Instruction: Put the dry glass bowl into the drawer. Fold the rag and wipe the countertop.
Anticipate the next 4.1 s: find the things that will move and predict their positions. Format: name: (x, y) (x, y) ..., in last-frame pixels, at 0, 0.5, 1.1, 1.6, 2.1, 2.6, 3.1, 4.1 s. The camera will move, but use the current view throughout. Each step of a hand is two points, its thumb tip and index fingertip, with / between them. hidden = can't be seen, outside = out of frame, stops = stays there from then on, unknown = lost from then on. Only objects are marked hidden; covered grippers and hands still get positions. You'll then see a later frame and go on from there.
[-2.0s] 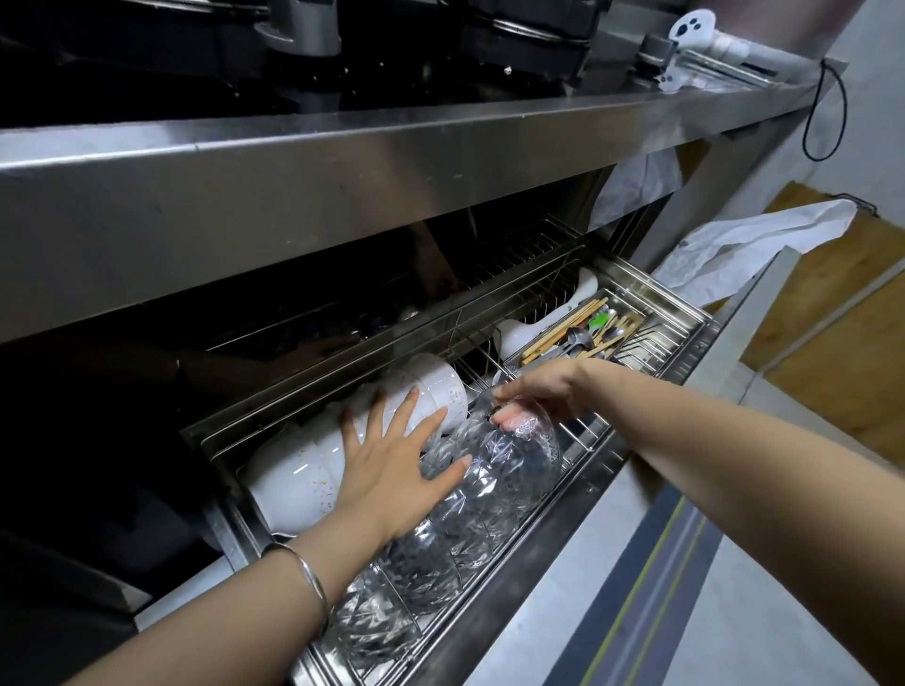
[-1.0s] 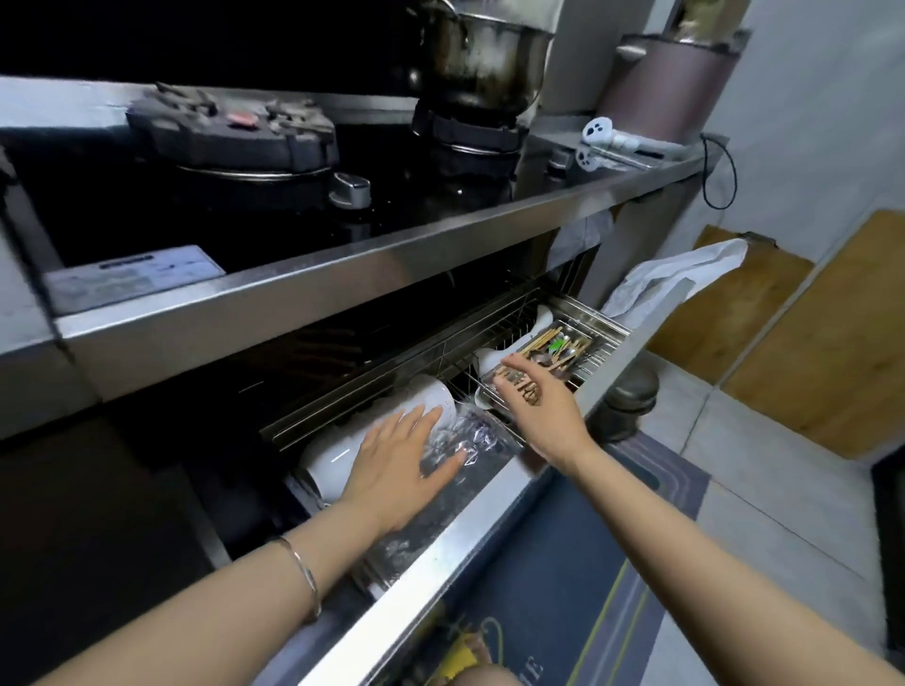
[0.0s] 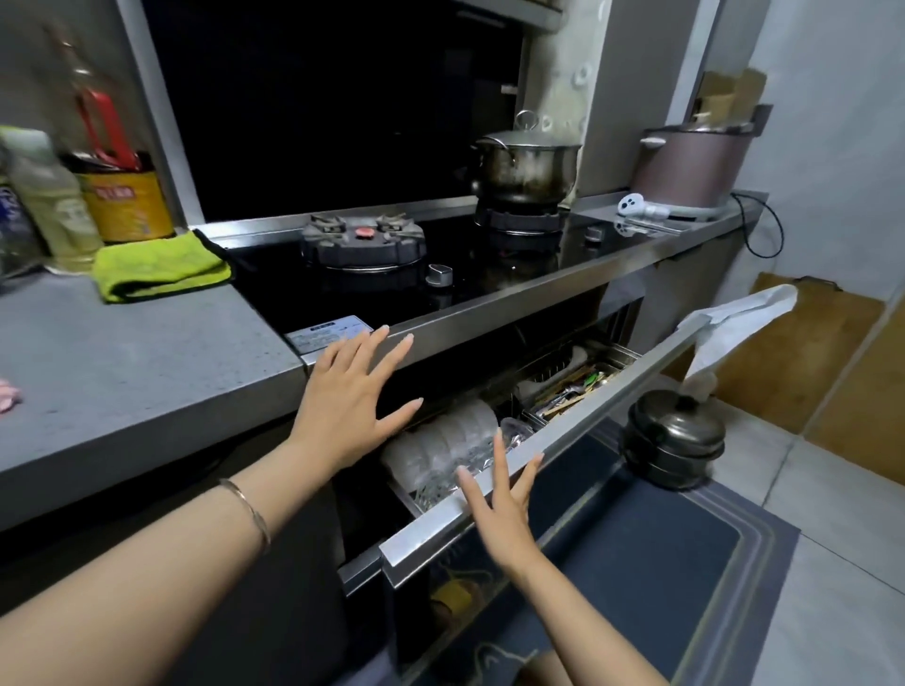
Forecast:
steel dish rack drawer: (530, 441) (523, 420) (502, 406) (289, 410) stops
pink and white striped rag: (6, 396) (6, 396) (6, 396) (6, 396) (6, 396) outside outside (33, 409)
left hand: (416, 395)/(396, 342) (405, 358)/(391, 334) (387, 341)/(396, 324) (339, 362)/(352, 334) outside outside outside outside
right hand: (457, 470)/(499, 425) (421, 431)/(454, 389) (395, 420)/(435, 372) (379, 385)/(401, 313) (41, 376)/(37, 338) outside outside (71, 345)/(84, 360)

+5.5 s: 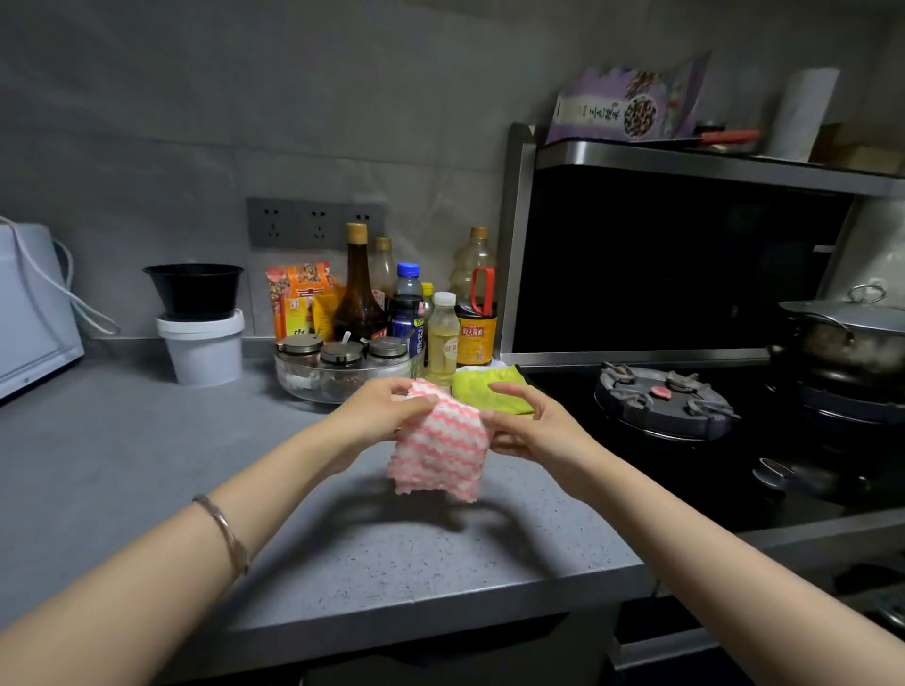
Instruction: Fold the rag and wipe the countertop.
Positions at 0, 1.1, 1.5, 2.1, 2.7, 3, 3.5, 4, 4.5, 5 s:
pink and white striped rag: (441, 444) (442, 499) (443, 515) (246, 397) (240, 393) (234, 404) stops
yellow-green cloth with black trim: (491, 388) (491, 388) (491, 388) (491, 388) (491, 388) (495, 393) (473, 459) (479, 461) (483, 425) (449, 428)
left hand: (439, 399)/(429, 391) (419, 488)/(416, 475) (419, 511)/(442, 495) (235, 399)/(248, 396) (239, 393)/(219, 369) (339, 394)/(332, 375) (434, 445)/(435, 439) (473, 442)/(462, 415) (471, 407)/(470, 387) (202, 458)/(209, 467)
right hand: (477, 412)/(483, 392) (470, 487)/(471, 483) (454, 512)/(454, 504) (328, 401)/(329, 399) (380, 392)/(381, 391) (458, 414)/(474, 394) (439, 485)/(445, 478) (486, 443)/(483, 423) (470, 402)/(481, 394) (405, 419)/(423, 396)

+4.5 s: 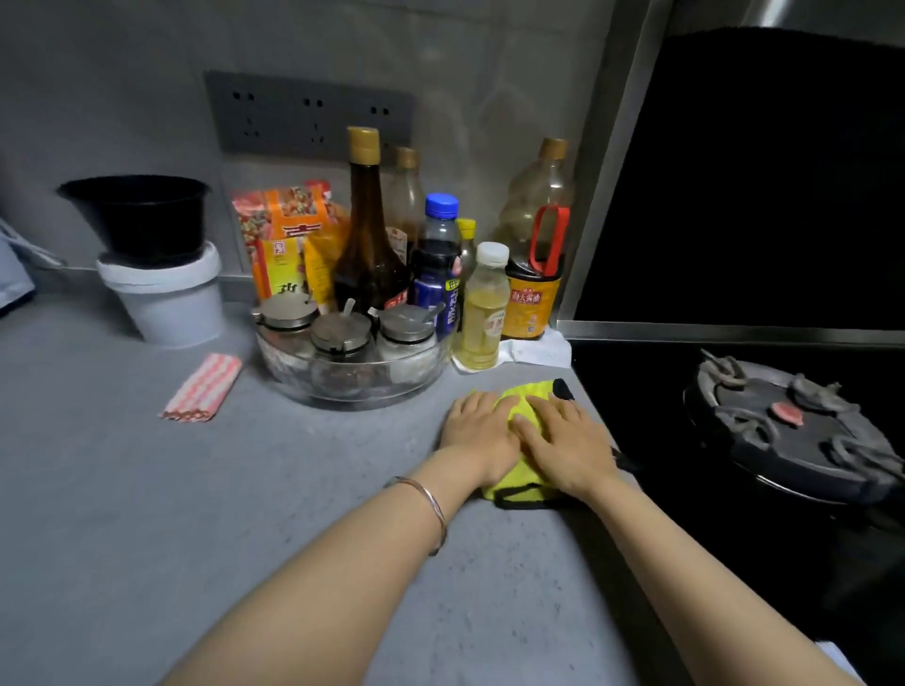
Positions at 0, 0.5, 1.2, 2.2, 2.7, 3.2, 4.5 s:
yellow-green cloth with black trim: (526, 444) (476, 455) (431, 489) outside outside outside outside
left hand: (513, 421)/(514, 385) (120, 512)/(148, 500) outside/(12, 532) outside outside outside outside
right hand: (513, 416)/(527, 394) (421, 436)/(448, 397) (377, 478)/(405, 436) outside outside outside outside

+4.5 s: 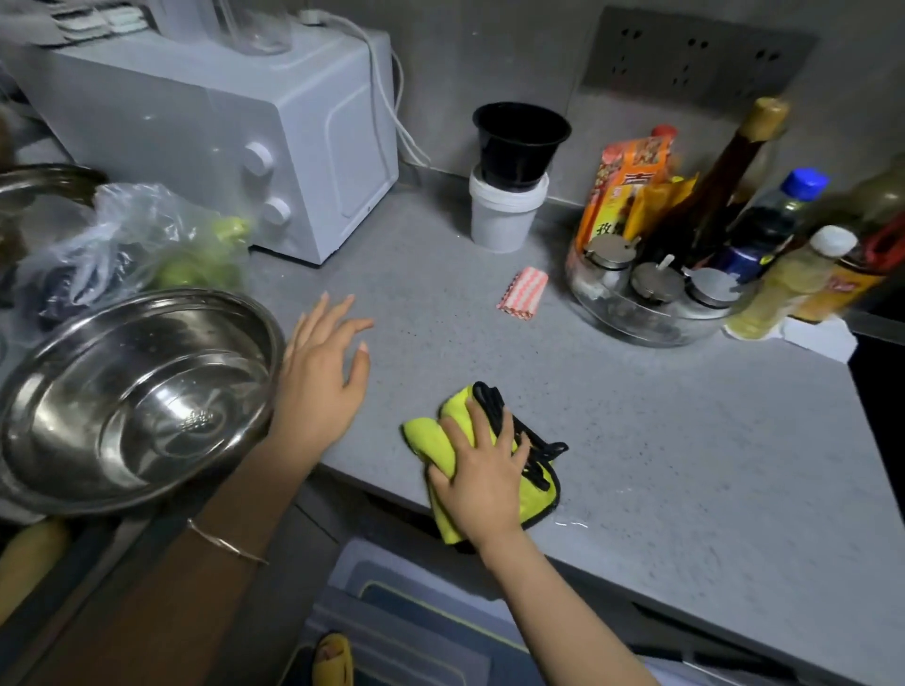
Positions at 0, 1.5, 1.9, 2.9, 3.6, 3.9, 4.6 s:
yellow-green cloth with black trim: (484, 463) (899, 597) (819, 599) (861, 505) (537, 453) (794, 477) (811, 431)
left hand: (361, 347)/(372, 325) (657, 438)/(657, 414) (712, 446)/(709, 420) (537, 396)/(533, 373) (456, 371)/(447, 367) (619, 408)/(607, 394) (817, 454)/(797, 388)
right hand: (429, 476)/(446, 427) (842, 536)/(872, 529) (763, 580)/(777, 532) (803, 465)/(829, 447) (491, 465)/(494, 424) (752, 432)/(775, 418) (833, 466)/(826, 422)

